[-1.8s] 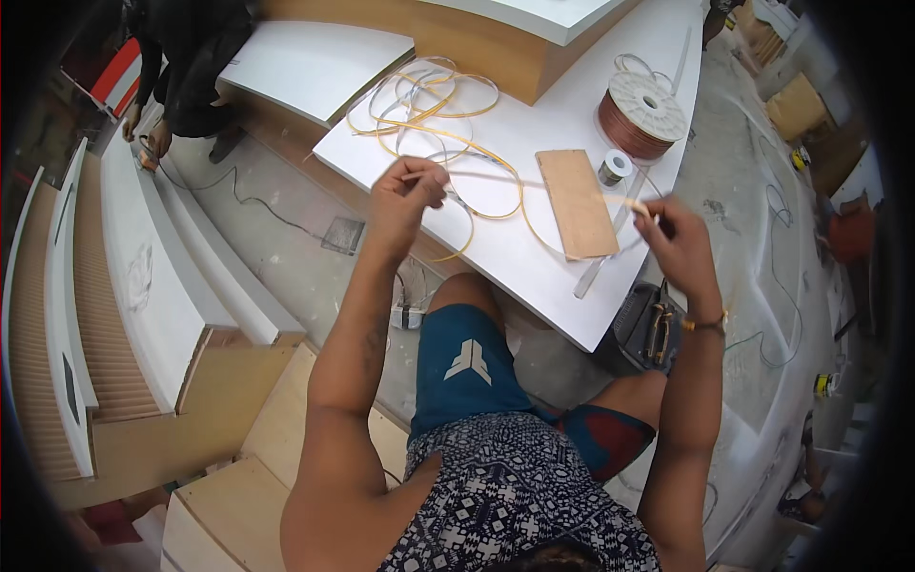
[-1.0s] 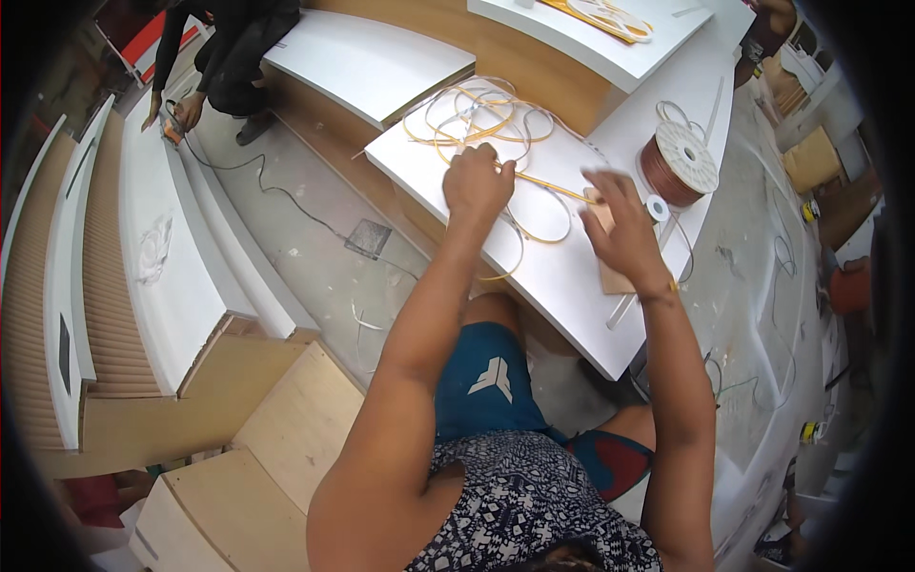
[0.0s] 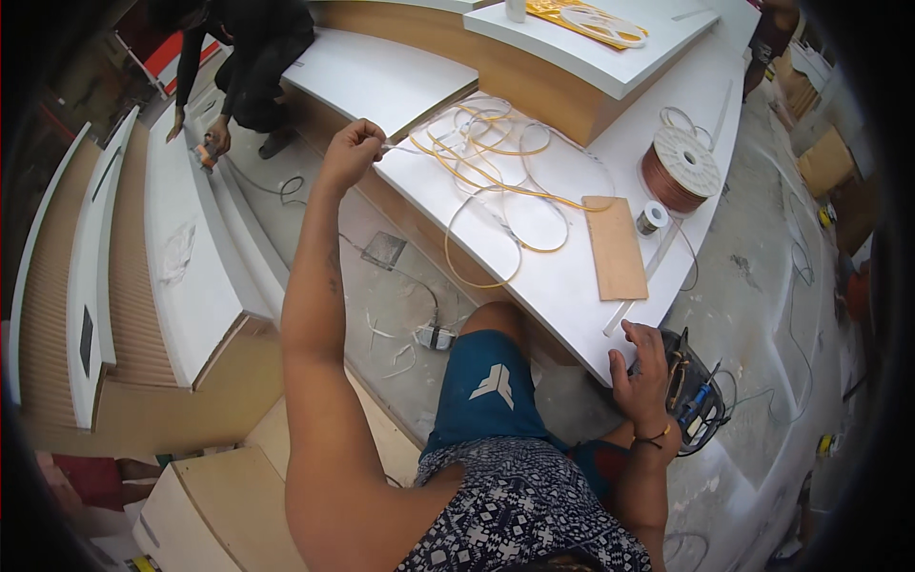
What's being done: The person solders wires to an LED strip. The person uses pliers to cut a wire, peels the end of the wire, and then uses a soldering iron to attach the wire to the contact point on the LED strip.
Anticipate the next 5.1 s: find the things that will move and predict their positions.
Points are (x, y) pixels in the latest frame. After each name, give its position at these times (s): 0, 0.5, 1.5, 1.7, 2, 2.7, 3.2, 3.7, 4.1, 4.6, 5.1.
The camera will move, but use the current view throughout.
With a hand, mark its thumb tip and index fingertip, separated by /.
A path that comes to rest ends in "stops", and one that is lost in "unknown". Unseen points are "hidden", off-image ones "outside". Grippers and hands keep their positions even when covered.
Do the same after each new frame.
tangled white and yellow LED strip: (489, 169) (515, 221) (553, 198) (554, 197) (558, 201) (575, 215) (570, 215) (568, 218) (575, 198) (548, 193) (545, 191)
left hand: (377, 143)/(384, 142) (546, 199)/(549, 193) (620, 301)/(619, 291) (621, 309)/(621, 298) (611, 318)/(607, 311) (605, 342)/(604, 332) (605, 345)/(603, 335) (604, 347)/(603, 336) (617, 334)/(625, 319) (605, 333)/(624, 331) (622, 321)/(625, 314)
right hand: (615, 354)/(626, 324) (596, 336)/(604, 309) (629, 318)/(635, 309) (625, 321)/(628, 314) (627, 327)/(630, 322) (619, 349)/(625, 346) (616, 349)/(625, 347) (616, 349)/(627, 347) (624, 331)/(619, 331) (609, 321)/(603, 326) (617, 336)/(638, 307)

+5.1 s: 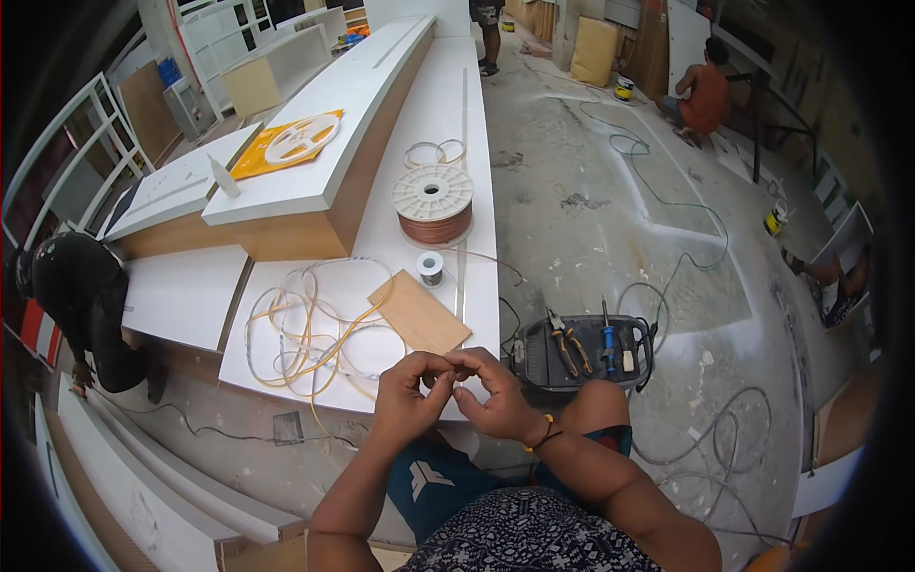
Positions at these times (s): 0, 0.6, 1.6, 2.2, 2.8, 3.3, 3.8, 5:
left hand: (451, 375)/(449, 368) (448, 361)/(447, 361) (448, 357)/(443, 354) (424, 353)/(416, 338) (436, 358)/(432, 342) (438, 359)/(440, 336) (446, 360)/(444, 335) (452, 364)/(438, 334)
right hand: (455, 390)/(449, 358) (449, 376)/(454, 358) (454, 367)/(451, 360) (460, 359)/(466, 358) (461, 337)/(472, 335) (465, 337)/(477, 332) (461, 340)/(477, 328) (456, 329)/(478, 318)

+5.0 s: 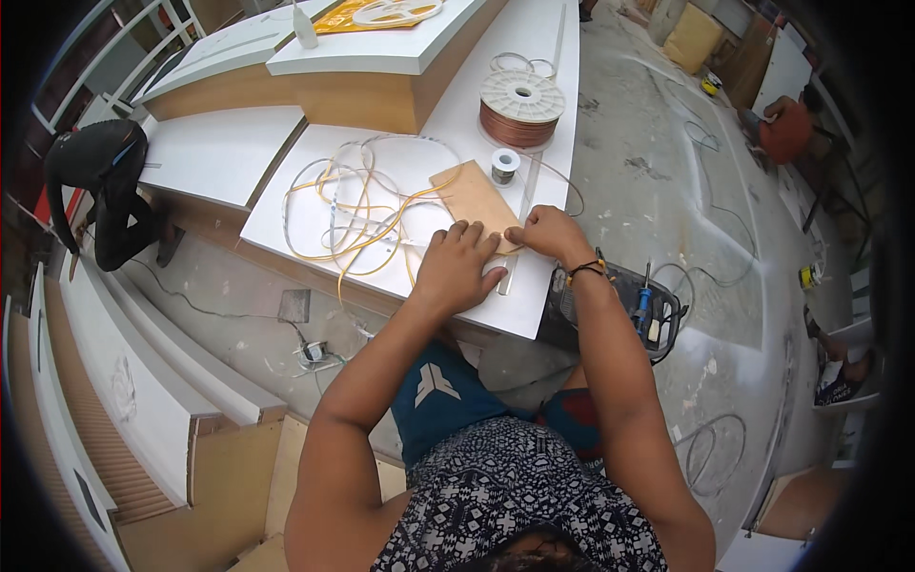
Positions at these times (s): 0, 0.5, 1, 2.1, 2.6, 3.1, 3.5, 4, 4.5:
tangled white and yellow LED strip: (355, 214) (355, 191) (372, 224) stops
yellow and grey pliers: (607, 288) (607, 288) (607, 288) (616, 304) (626, 254) (505, 213) (472, 173) (456, 164) (449, 138)
thin copper wire: (560, 174) (560, 174) (560, 174) (527, 171) (521, 155) (439, 125) (425, 113) (444, 116) (455, 110)
left hand: (498, 271)/(492, 237) (402, 233)/(396, 217) (429, 265)/(431, 256) (572, 191)/(550, 193) (515, 156)/(524, 156) (414, 145)/(417, 152) (412, 128)/(402, 133) (416, 136)/(404, 138) (417, 127)/(413, 128)
right hand: (510, 238)/(532, 235) (549, 243)/(564, 229) (645, 313)/(651, 312) (611, 332)/(619, 309) (623, 276)/(616, 273) (517, 237)/(515, 238) (481, 199)/(482, 202) (467, 189)/(464, 188) (461, 167)/(452, 161)

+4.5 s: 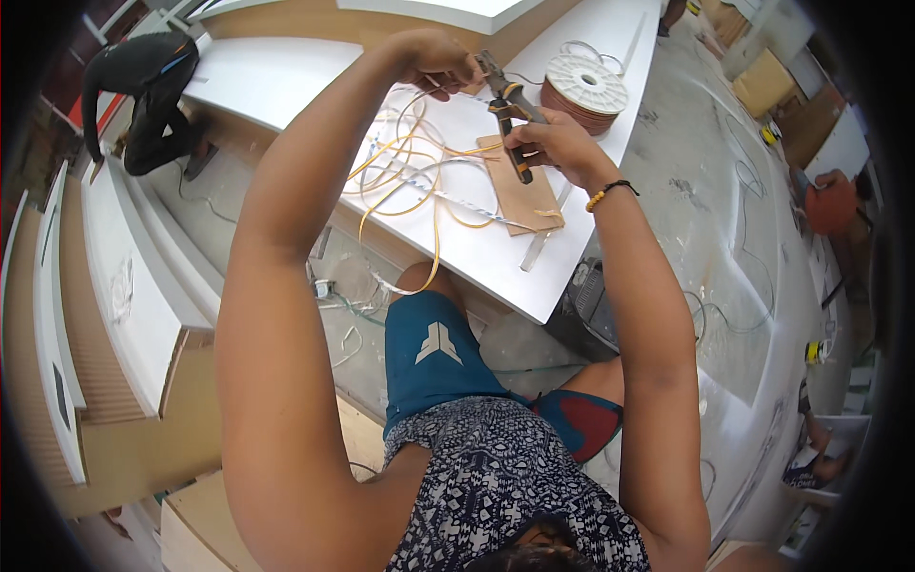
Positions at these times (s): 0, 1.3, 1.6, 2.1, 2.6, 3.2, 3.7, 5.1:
yellow and grey pliers: (509, 103) (490, 95) (594, 196) (622, 285) (632, 302) (647, 311) (652, 315) (665, 285)
thin copper wire: (520, 79) (511, 78) (497, 102) (538, 150) (555, 145) (562, 142) (560, 138) (604, 243)
left hand: (480, 83)/(476, 84) (465, 76)/(459, 76) (455, 98)/(454, 99) (539, 241)/(540, 232) (564, 284)/(568, 270) (571, 296)/(578, 283) (575, 299)/(584, 287) (587, 225)/(585, 233)
right hand: (515, 133)/(507, 125) (488, 118)/(494, 128) (591, 196)/(566, 200) (616, 318)/(638, 265) (648, 325)/(662, 270) (665, 325)/(678, 276) (670, 326)/(681, 277) (681, 309)/(691, 264)

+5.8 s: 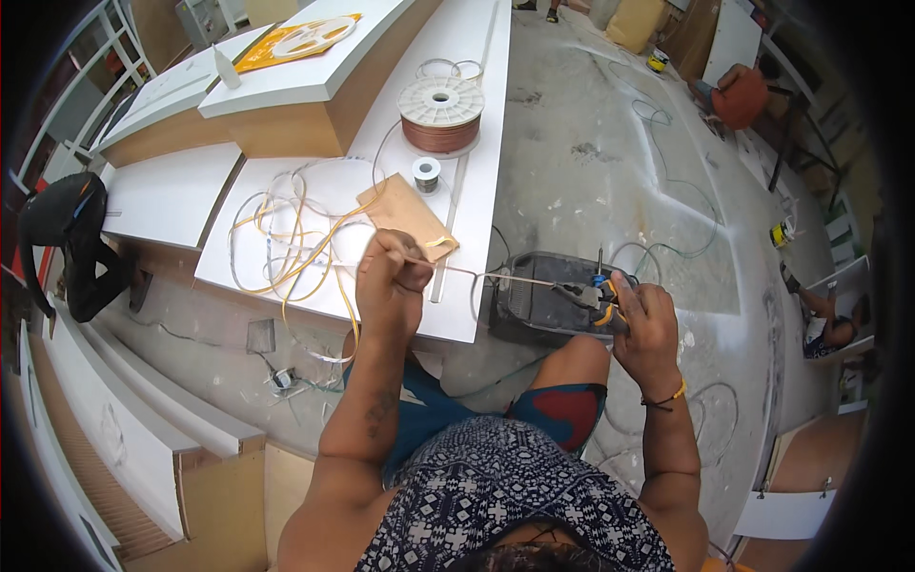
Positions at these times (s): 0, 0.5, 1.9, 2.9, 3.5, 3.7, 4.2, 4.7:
yellow and grey pliers: (593, 297) (583, 297) (554, 285) stops
thin copper wire: (479, 273) (525, 292) hidden (498, 296) (495, 315) stops
left hand: (386, 250)/(402, 250) (523, 290)/(516, 289) (494, 357)/(491, 356) (490, 299)/(490, 294) (495, 325)/(498, 313) stops
right hand: (622, 313)/(614, 271) (615, 302)/(604, 265) (602, 307)/(611, 304) (558, 310)/(554, 290) (504, 351)/(504, 319) (506, 348)/(506, 313) (508, 342)/(501, 307) (503, 342)/(506, 294)

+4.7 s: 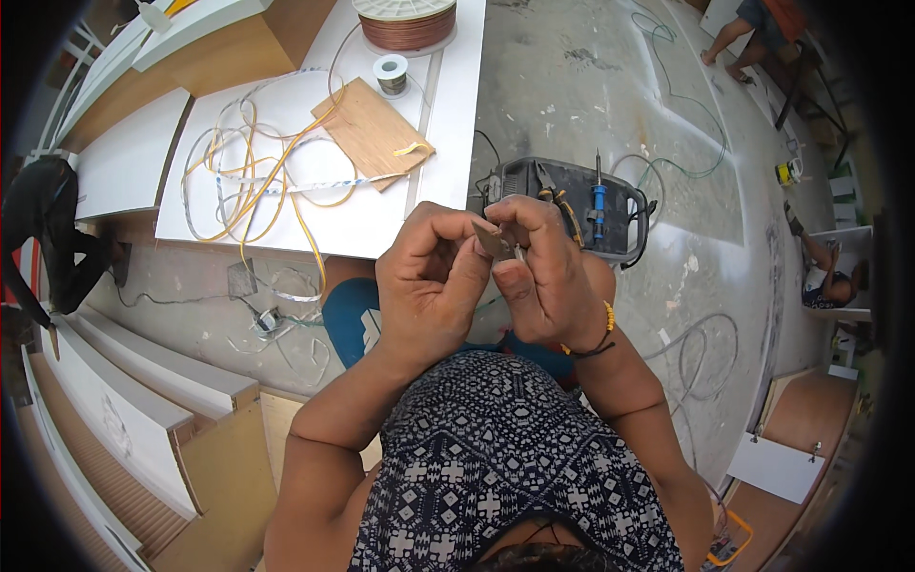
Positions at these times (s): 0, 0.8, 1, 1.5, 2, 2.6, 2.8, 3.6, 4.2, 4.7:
thin copper wire: (479, 235) (464, 237) (462, 239) (486, 234) (487, 239) (494, 238) (494, 239) (461, 239) (424, 176) (437, 210)
small metal cutter blade: (495, 243) (480, 246) (478, 244) (521, 246) (520, 242) (518, 239) (517, 239) (593, 229) (471, 346) (475, 307)
left hand: (484, 244)/(487, 234) (473, 242)/(476, 240) (473, 241)/(476, 242) (475, 241)/(474, 243) (472, 245)/(474, 253) (485, 242)/(483, 255) (487, 244)/(485, 254) (446, 234)/(453, 248) (431, 187)/(442, 196) (411, 190)/(443, 200)
right hand: (493, 275)/(496, 209) (478, 286)/(486, 206) (475, 292)/(483, 201) (503, 248)/(495, 220) (543, 212)/(543, 195) (518, 244)/(503, 225) (515, 239)/(507, 224) (560, 228)/(575, 222) (473, 311)/(453, 305) (462, 290)/(453, 273)

